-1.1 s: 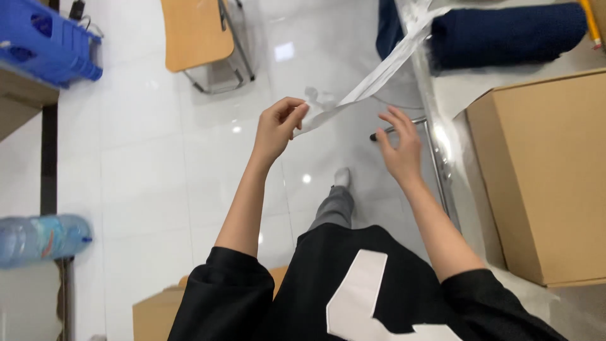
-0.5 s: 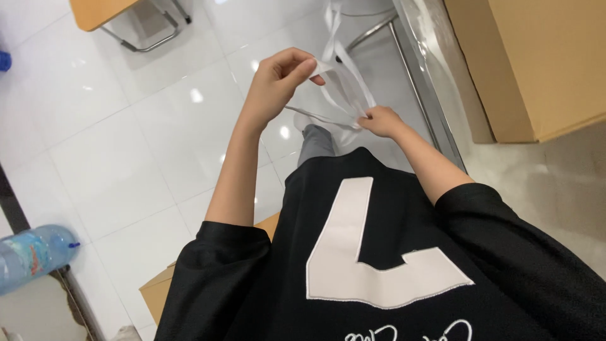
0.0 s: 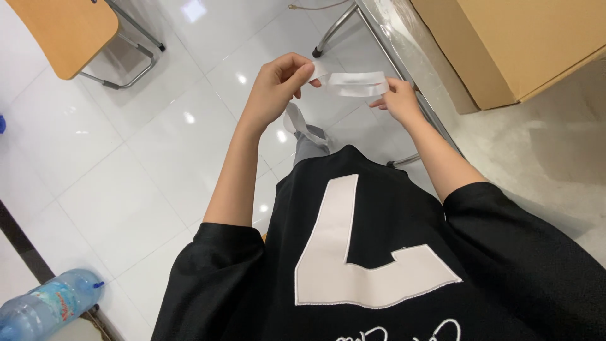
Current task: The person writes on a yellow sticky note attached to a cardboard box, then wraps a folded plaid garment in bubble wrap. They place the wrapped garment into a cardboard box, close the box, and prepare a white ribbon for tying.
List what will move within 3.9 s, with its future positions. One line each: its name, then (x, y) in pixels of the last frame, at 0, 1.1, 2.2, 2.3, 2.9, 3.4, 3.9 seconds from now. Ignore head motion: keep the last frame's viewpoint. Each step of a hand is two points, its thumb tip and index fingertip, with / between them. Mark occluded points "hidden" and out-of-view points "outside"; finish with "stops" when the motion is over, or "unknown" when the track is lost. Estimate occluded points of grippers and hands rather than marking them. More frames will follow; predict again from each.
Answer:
long white ribbon: (354, 83) outside outside outside outside (428, 9) (450, 13)
left hand: (311, 65)/(314, 78) outside/(286, 3) outside outside outside outside outside
right hand: (376, 82)/(368, 85) outside outside outside (381, 5)/(377, 29) (526, 69)/(541, 90) (572, 112)/(587, 128)

